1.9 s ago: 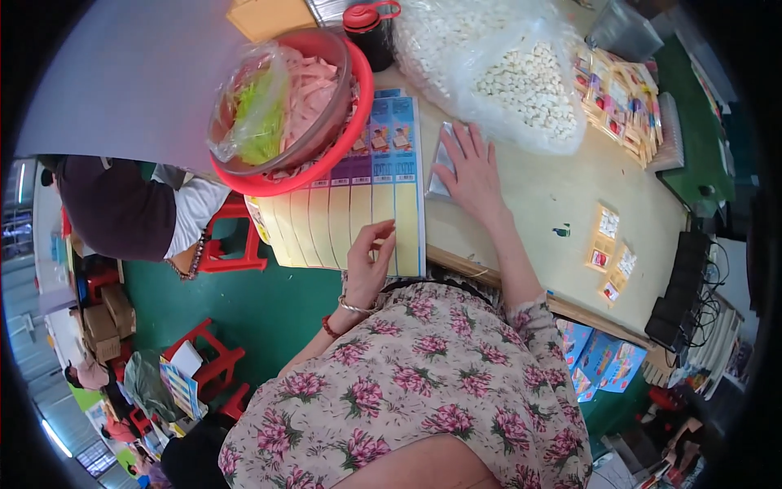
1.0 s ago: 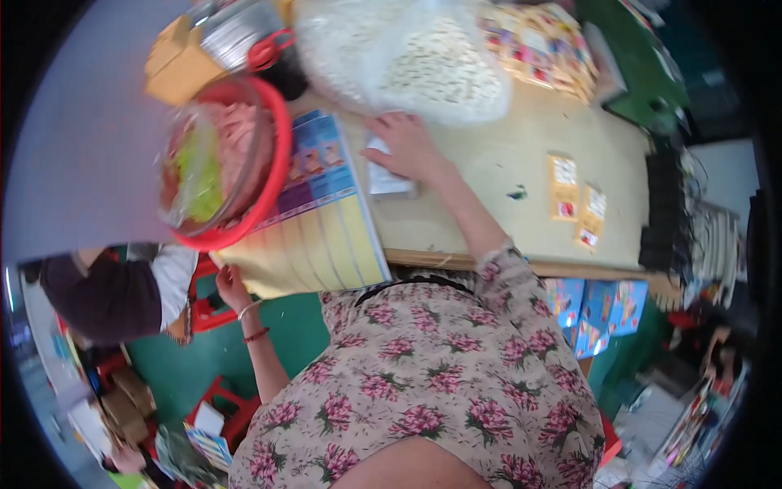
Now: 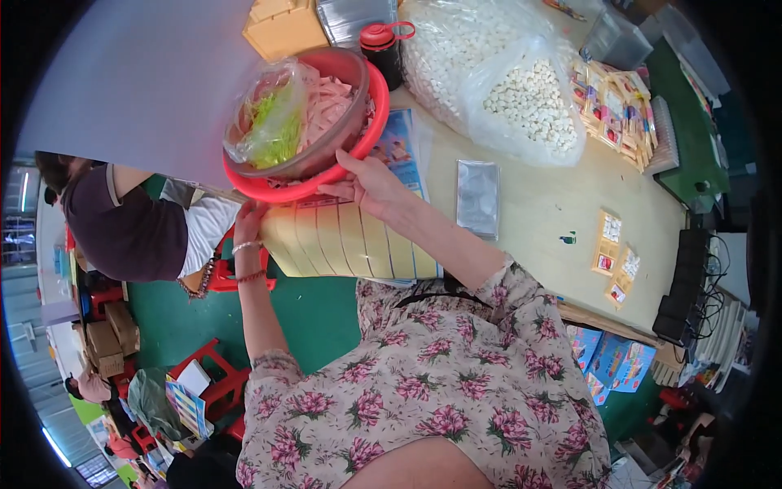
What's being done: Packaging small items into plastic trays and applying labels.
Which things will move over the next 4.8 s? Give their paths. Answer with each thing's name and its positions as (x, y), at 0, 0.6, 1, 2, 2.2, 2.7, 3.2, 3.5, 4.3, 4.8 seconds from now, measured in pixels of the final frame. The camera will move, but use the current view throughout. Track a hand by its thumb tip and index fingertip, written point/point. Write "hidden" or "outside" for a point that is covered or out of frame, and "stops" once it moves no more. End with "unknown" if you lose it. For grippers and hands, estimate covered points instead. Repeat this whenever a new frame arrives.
sheet of multicolored labels: (320, 220) (351, 238) (354, 229) (321, 235) (319, 231) (320, 231) (320, 228) (317, 225) (317, 232) (320, 222)
yellow label strip: hidden (331, 307) (342, 304) (378, 274) (370, 266) (365, 259) (373, 258) (374, 257) (501, 132) (425, 233)
yellow label strip: hidden (324, 287) (334, 285) (354, 272) (347, 265) (343, 262) (350, 260) (349, 258) (366, 261) (366, 261)
left hand: (261, 204)/(258, 200) (361, 299)/(361, 283) (266, 269)/(277, 275) (334, 302)/(338, 287) (377, 307)/(383, 301) (370, 301)/(382, 302) (376, 300)/(389, 298) (379, 298)/(390, 297) (370, 330)/(361, 344) (409, 200)/(419, 189)
right hand: (337, 150)/(324, 158) (335, 158)/(323, 164) (342, 158)/(330, 165) (354, 183)/(344, 188) (389, 220)/(385, 220) (374, 296)/(366, 289) (390, 290)/(380, 285) (397, 294)/(385, 284) (532, 150)/(523, 142) (482, 279)/(486, 248)

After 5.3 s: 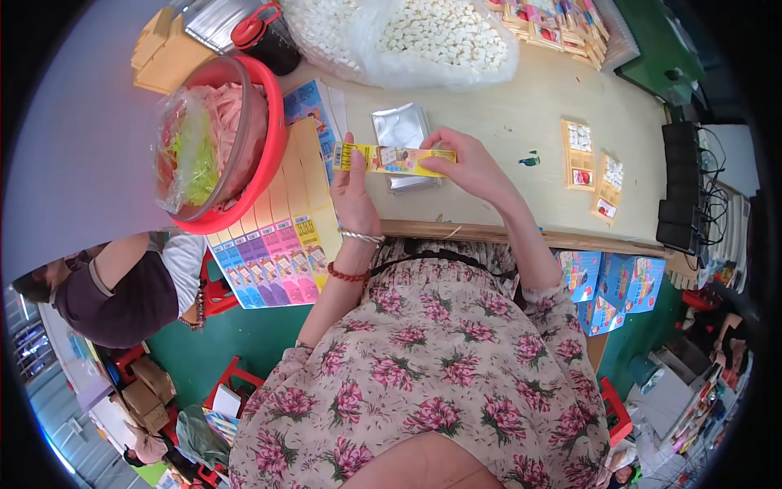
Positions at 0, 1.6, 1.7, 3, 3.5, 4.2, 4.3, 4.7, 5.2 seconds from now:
yellow label strip: (395, 159) (407, 150) (406, 150) (516, 157) (567, 151) (525, 144) (510, 144) (458, 118) (473, 135)
beige tray of small white pieces: (579, 155) (579, 155) (579, 155) (579, 155) (566, 145) (534, 143) (520, 141) (469, 110) (491, 123)
clear plastic cover: hidden (403, 129) (402, 129) (522, 150) (566, 143) (531, 139) (516, 137) (465, 106) (488, 119)
left hand: (359, 151)/(353, 133) (390, 159)/(360, 136) (389, 159)/(359, 136) (498, 159)/(495, 138) (556, 158)/(542, 125) (517, 149)/(479, 107) (502, 151)/(468, 105) (454, 131)/(390, 87) (465, 149)/(405, 101)
right hand: (425, 160)/(428, 148) (430, 148)/(444, 143) (430, 148)/(444, 143) (538, 168)/(546, 172) (579, 153)/(588, 153) (552, 162)/(546, 164) (540, 166)/(536, 163) (501, 164)/(516, 144) (483, 164)/(489, 149)

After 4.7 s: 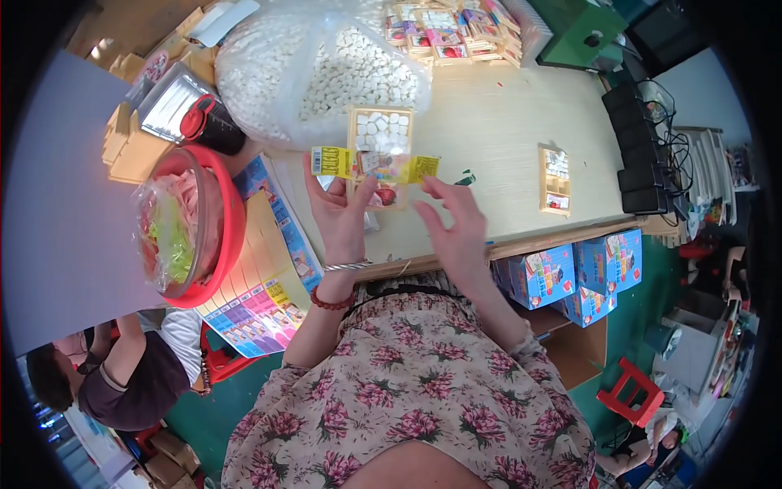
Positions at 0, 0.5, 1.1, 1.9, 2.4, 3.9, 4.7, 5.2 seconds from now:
sheet of multicolored labels: (250, 284) (250, 284) (250, 284) (250, 284) (250, 284) (241, 298) (223, 300) (223, 297)
yellow label strip: (376, 165) (392, 177) (394, 194) (413, 159) (515, 54) hidden hidden hidden
yellow label strip: (287, 304) (287, 304) (287, 304) (287, 304) (287, 304) (287, 304) (267, 303) (267, 300)
beige tray of small white pieces: (380, 156) (401, 162) (393, 180) (410, 152) (512, 48) hidden hidden hidden
clear plastic cover: (380, 153) (402, 159) (393, 188) (410, 149) (512, 46) hidden hidden hidden
left hand: (373, 179)/(314, 153) (385, 193)/(331, 162) (392, 203)/(376, 178) (406, 165)/(400, 152) (390, 225)/(397, 212) (299, 342)/(297, 333) (291, 323)/(293, 314) (291, 320)/(296, 316)
right hand: (425, 196)/(435, 172) (406, 201)/(409, 186) (416, 204)/(423, 188) (429, 179)/(432, 165) (533, 60)/(526, 58) (293, 310)/(284, 306) (294, 328)/(276, 324) (296, 325)/(276, 321)

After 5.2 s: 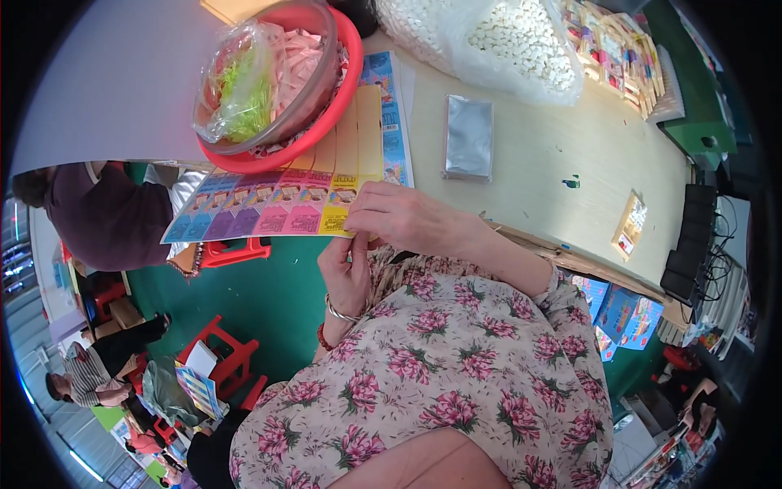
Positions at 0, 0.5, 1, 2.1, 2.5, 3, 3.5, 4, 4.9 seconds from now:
sheet of multicolored labels: (292, 174) (292, 175) (291, 174) (306, 184) (315, 178) stops
yellow label strip: (341, 198) (340, 198) (340, 199) (430, 116) (401, 212) (440, 149) (441, 137) stops
clear plastic cover: (469, 138) (469, 138) (469, 138) (469, 138) (469, 138) (469, 138) (469, 138) (474, 124) (483, 116)
left hand: (360, 230)/(365, 228) (362, 228)/(367, 225) (364, 227)/(369, 225) (344, 247)/(359, 262) (407, 183)/(433, 176) (443, 136)/(433, 114) (440, 126)/(421, 111) (444, 131)/(423, 128) (441, 143)/(418, 109)
right hand: (371, 239)/(356, 225) (372, 234)/(359, 223) (377, 231)/(359, 222) (478, 144)/(465, 140) (481, 264)/(476, 248) (486, 159)/(490, 162) (479, 141)/(495, 147) (480, 145)/(494, 149) (495, 137)/(501, 142)

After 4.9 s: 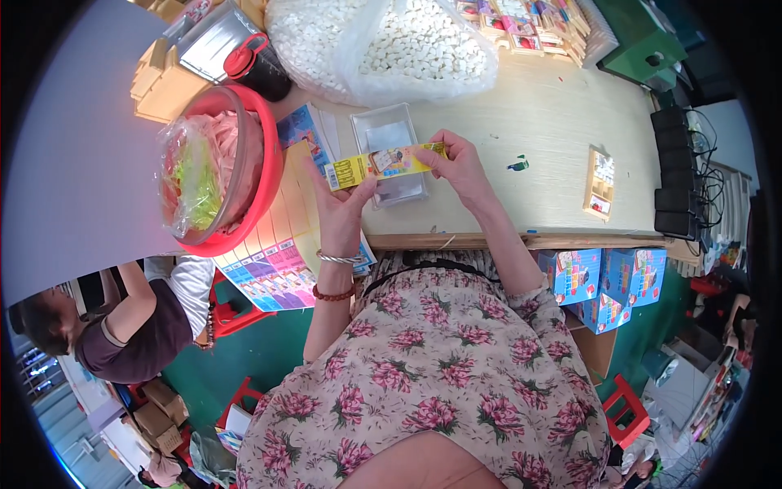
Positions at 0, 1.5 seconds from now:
yellow label strip: (386, 164) (439, 156)
clear plastic cover: (386, 144) (449, 136)
left hand: (367, 180)/(339, 154) (394, 182)/(365, 179)
right hand: (417, 153)/(427, 155) (476, 152)/(483, 153)

